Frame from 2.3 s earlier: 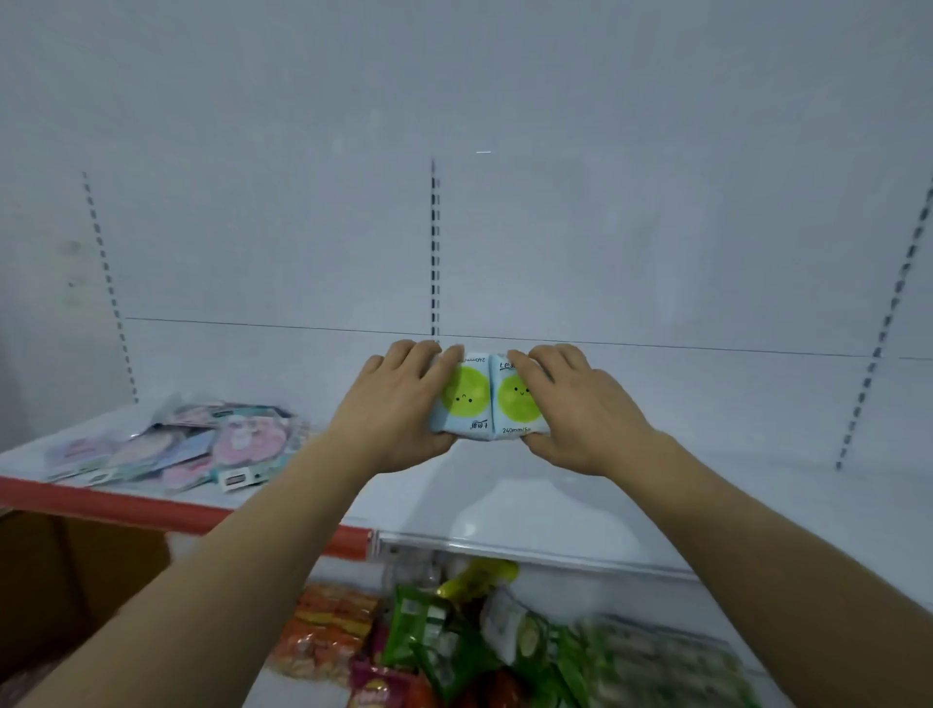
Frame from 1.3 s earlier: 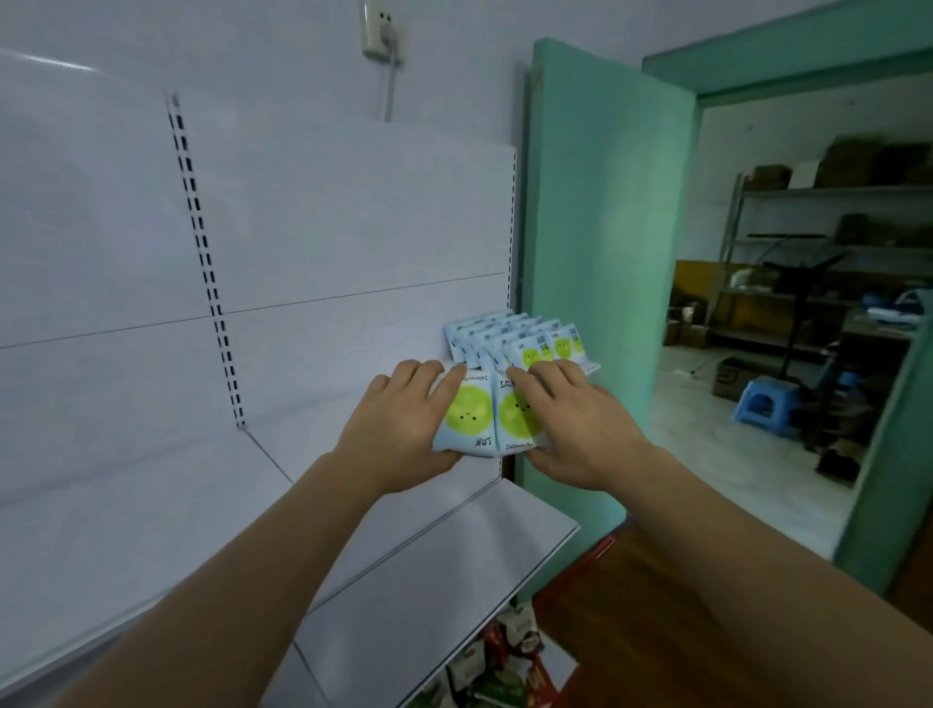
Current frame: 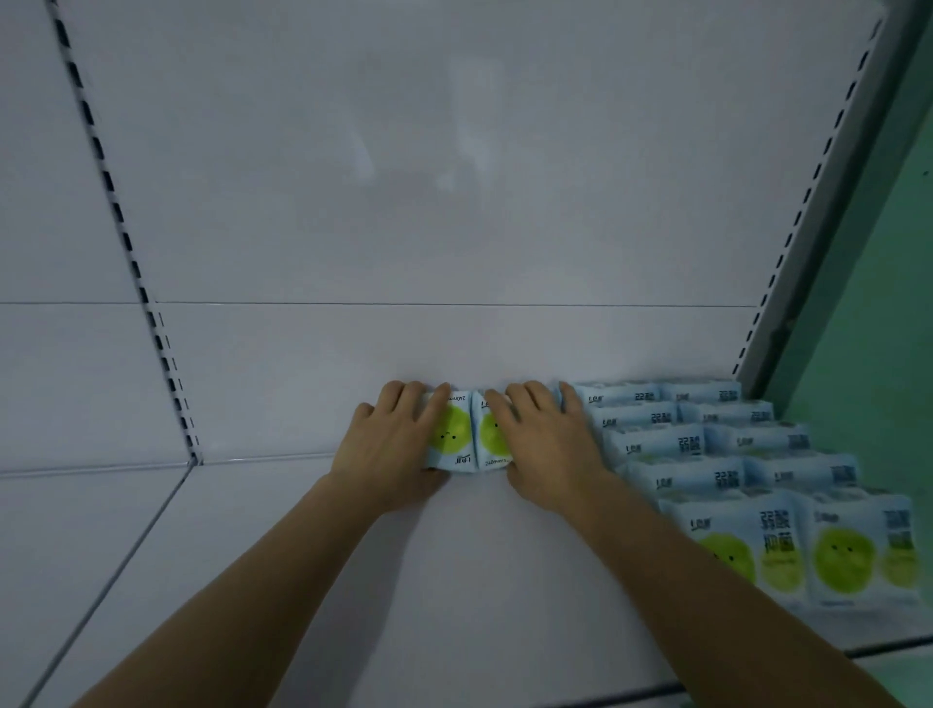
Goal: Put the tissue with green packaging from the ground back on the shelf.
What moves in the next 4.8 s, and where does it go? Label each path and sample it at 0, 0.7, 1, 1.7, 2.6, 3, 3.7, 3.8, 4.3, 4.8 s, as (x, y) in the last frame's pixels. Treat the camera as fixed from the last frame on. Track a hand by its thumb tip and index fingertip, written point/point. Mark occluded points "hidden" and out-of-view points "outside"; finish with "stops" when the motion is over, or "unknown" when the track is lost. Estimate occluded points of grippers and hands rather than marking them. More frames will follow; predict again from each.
light blue tissue pack with green circles: (442, 431) (402, 396) (404, 430) (406, 442) (404, 438) (325, 465) hidden hidden hidden hidden
left hand: (445, 476)/(437, 391) (433, 447)/(377, 335) (380, 434)/(366, 366) (394, 462)/(378, 385) (375, 421)/(333, 360) (227, 465)/(169, 397) unknown
right hand: (521, 473)/(501, 398) (409, 402)/(419, 363) (403, 399)/(392, 350) (428, 410)/(412, 396) (427, 375)/(427, 346) (288, 433)/(277, 364) unknown

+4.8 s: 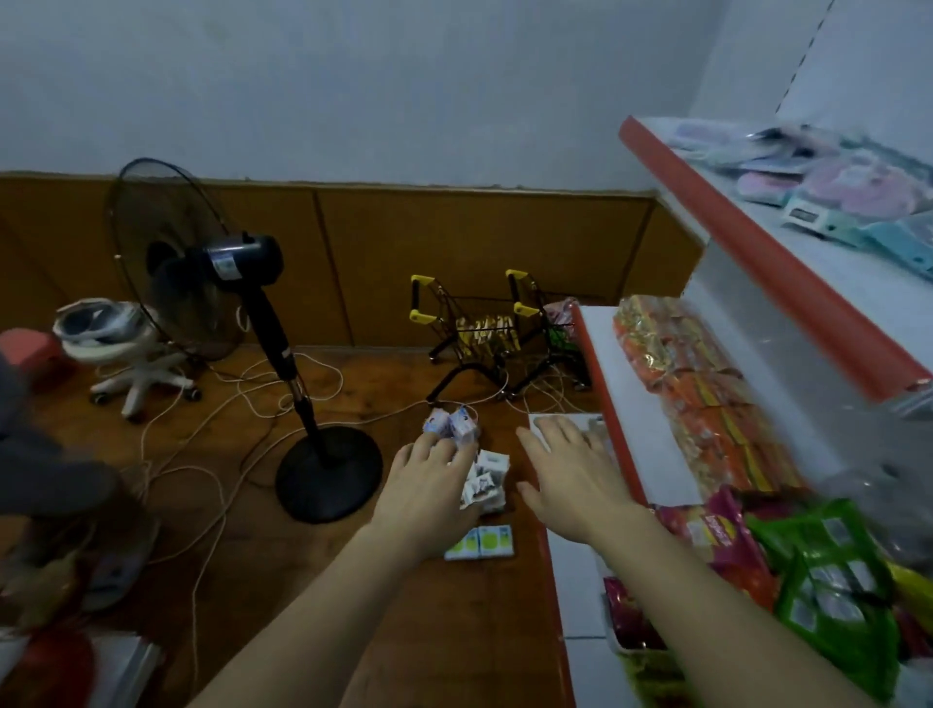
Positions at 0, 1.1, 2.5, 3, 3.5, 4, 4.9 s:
light blue tissue pack with green circles: (462, 545) (462, 545) (470, 407) (489, 240) (570, 92) (796, 54) hidden
light blue tissue pack with green circles: (496, 542) (496, 542) (506, 401) (538, 235) (638, 86) (914, 37) hidden
left hand: (487, 492)/(476, 431) (475, 533)/(469, 507) (462, 422)/(466, 375) (480, 262)/(488, 190) (572, 129)/(569, 29) (773, 110)/outside unknown
right hand: (518, 472)/(519, 418) (489, 530)/(493, 505) (510, 416)/(498, 378) (535, 259)/(525, 199) (633, 126)/(629, 37) (847, 123)/outside unknown

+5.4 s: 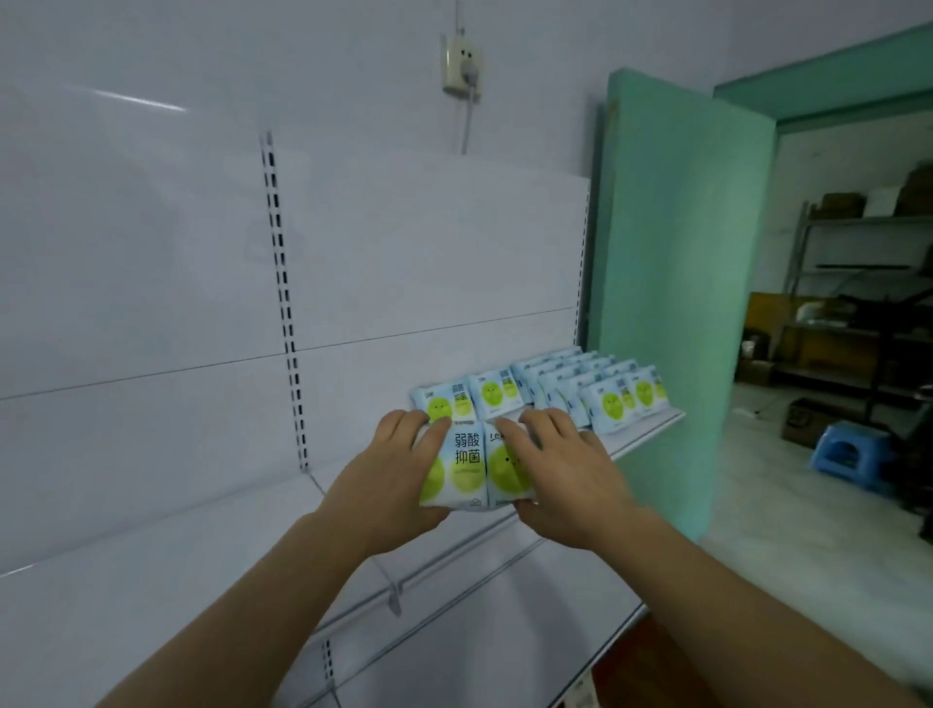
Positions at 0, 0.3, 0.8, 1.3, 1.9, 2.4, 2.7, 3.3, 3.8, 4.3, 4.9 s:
light blue tissue pack with green circles: (450, 466) (478, 416) (463, 417) (472, 410) (466, 416) stops
light blue tissue pack with green circles: (519, 461) (529, 409) (500, 407) (513, 396) (521, 394) stops
left hand: (450, 506)/(443, 417) (482, 443)/(469, 384) (475, 445)/(450, 402) (487, 428)/(463, 380) (450, 419)/(412, 382) (173, 588)/(41, 546) unknown
right hand: (517, 493)/(500, 414) (528, 430)/(511, 375) (521, 434)/(491, 391) (516, 412)/(492, 367) (468, 393)/(442, 361) (219, 552)/(162, 474) unknown

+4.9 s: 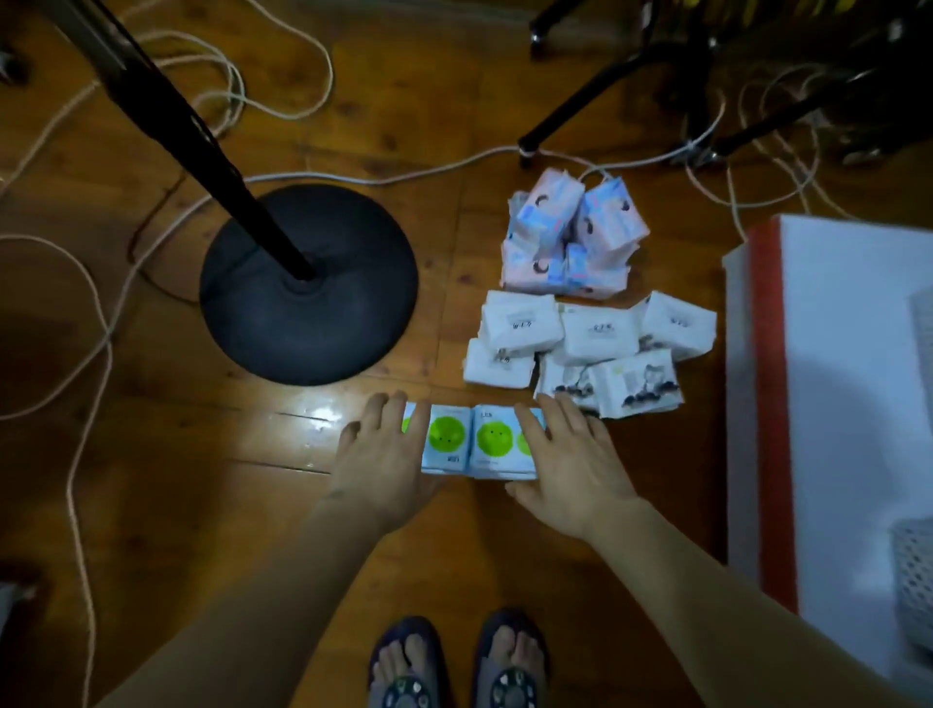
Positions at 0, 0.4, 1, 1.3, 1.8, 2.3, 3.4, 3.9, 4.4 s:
light blue tissue pack with green circles: (436, 438) (440, 439) (448, 425) (530, 228) hidden hidden hidden hidden hidden
light blue tissue pack with green circles: (506, 439) (501, 439) (536, 426) (785, 256) hidden hidden hidden hidden hidden
left hand: (450, 468)/(426, 393) (449, 472)/(439, 388) (451, 464)/(449, 356) (541, 342)/outside unknown
right hand: (503, 476)/(519, 396) (490, 475)/(494, 394) (538, 469)/(532, 367) (785, 353)/outside unknown

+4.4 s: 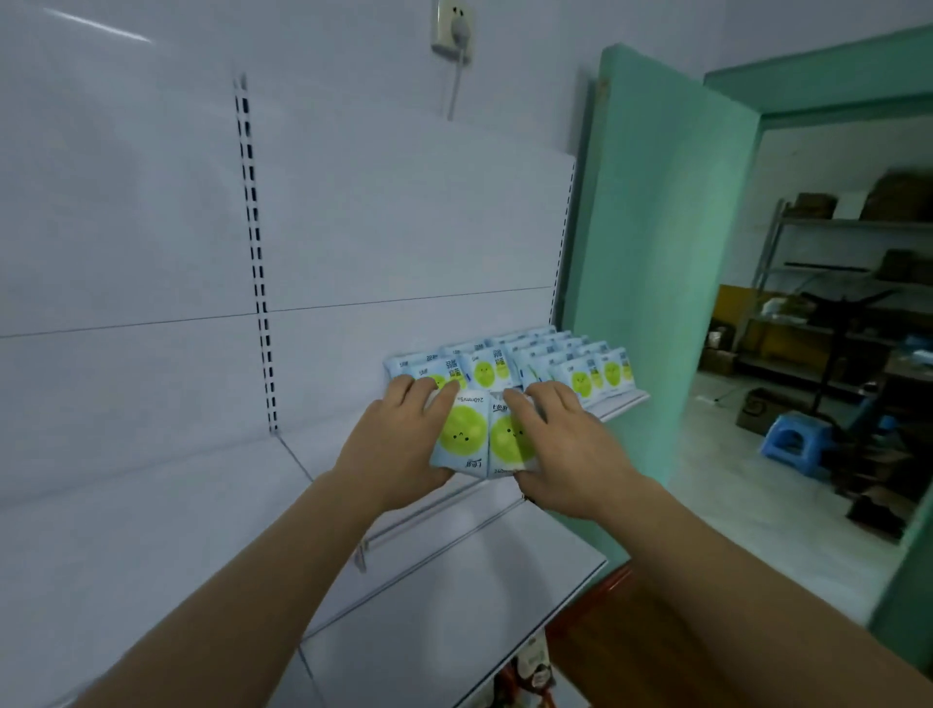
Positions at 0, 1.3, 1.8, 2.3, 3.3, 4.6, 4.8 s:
light blue tissue pack with green circles: (456, 432) (462, 391) (462, 360) (460, 394) (453, 398) hidden hidden
light blue tissue pack with green circles: (522, 432) (501, 380) (518, 365) (518, 365) (518, 365) hidden hidden
left hand: (448, 475)/(446, 394) (479, 409)/(452, 360) (482, 371)/(440, 320) (446, 388)/(433, 375) (427, 385)/(402, 387) unknown
right hand: (517, 474)/(512, 393) (501, 404)/(483, 359) (470, 360)/(462, 350) (453, 376)/(436, 347) (463, 373)/(454, 366) outside unknown

